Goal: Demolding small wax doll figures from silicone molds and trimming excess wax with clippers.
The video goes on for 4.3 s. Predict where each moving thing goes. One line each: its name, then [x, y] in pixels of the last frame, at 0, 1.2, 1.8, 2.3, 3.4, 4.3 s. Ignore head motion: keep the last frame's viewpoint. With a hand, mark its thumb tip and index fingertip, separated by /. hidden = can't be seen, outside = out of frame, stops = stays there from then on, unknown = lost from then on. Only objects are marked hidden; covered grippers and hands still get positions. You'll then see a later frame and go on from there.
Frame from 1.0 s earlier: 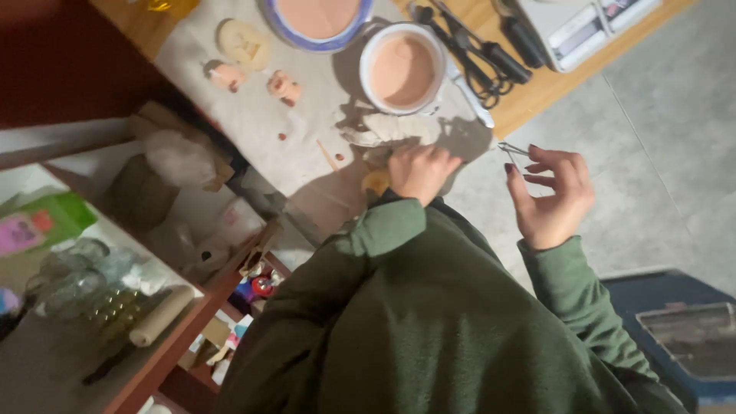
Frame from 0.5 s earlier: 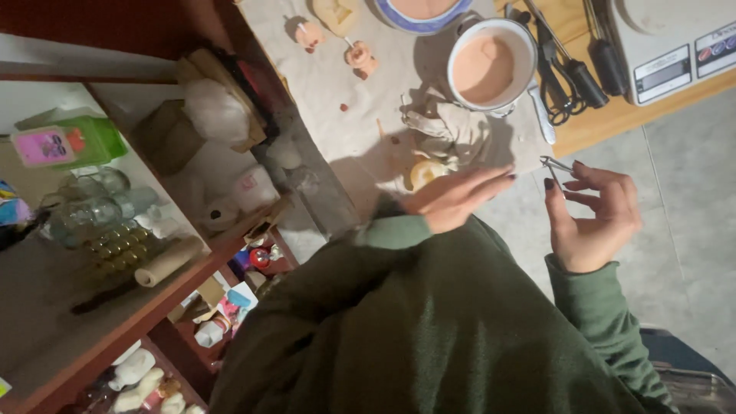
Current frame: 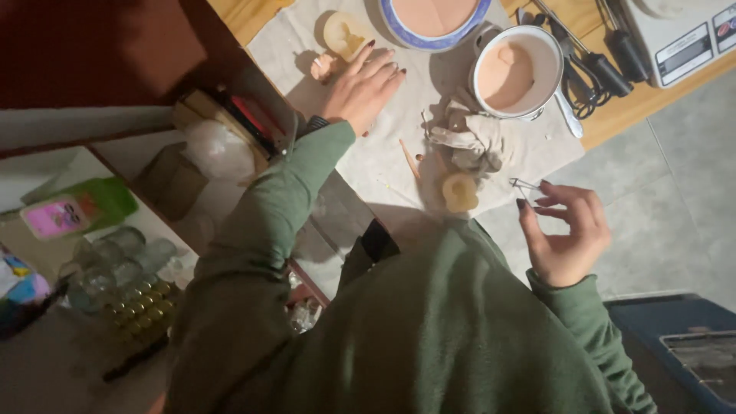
metal nail clippers: [524, 187] [509, 301] [522, 337] [525, 344] [522, 335] [511, 322]
peach wax doll figure: hidden [446, 271] [459, 300] [463, 301] [456, 290] [449, 281]
left hand: [383, 90]/[397, 73] [433, 304]/[458, 272] [444, 334]/[481, 306] [450, 336]/[489, 310] [456, 336]/[490, 293] [451, 323]/[484, 284]
right hand: [526, 201]/[545, 185] [522, 323]/[552, 294] [530, 354]/[569, 340] [532, 354]/[568, 345] [531, 340]/[563, 341] [526, 324]/[547, 324]

